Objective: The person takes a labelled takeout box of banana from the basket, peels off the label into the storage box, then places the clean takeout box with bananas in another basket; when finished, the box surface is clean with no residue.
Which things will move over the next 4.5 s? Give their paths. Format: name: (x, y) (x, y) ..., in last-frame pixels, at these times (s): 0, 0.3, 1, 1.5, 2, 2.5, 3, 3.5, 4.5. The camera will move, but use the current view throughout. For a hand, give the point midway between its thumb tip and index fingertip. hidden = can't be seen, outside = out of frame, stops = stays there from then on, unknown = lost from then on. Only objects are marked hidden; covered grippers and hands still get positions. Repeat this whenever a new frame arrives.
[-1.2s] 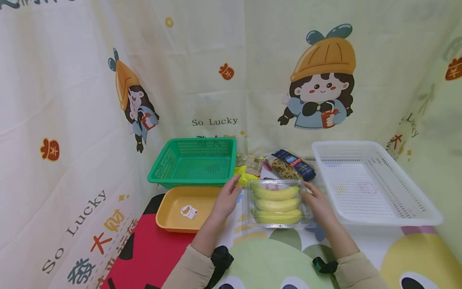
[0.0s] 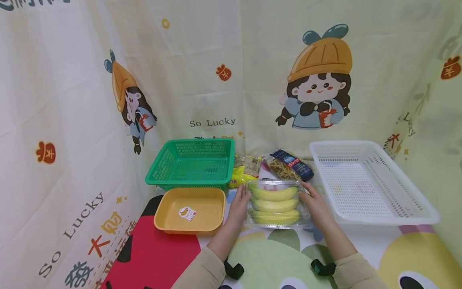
clear plastic takeout box of bananas: (274, 204) (274, 203) (265, 188) (245, 170) (228, 162) (215, 158) (204, 159) (201, 162) hidden
left hand: (245, 189) (245, 187) (232, 172) (211, 157) (196, 148) (185, 147) (176, 147) (172, 149) unknown
right hand: (302, 187) (302, 185) (295, 169) (275, 155) (254, 145) (240, 143) (228, 145) (222, 147) unknown

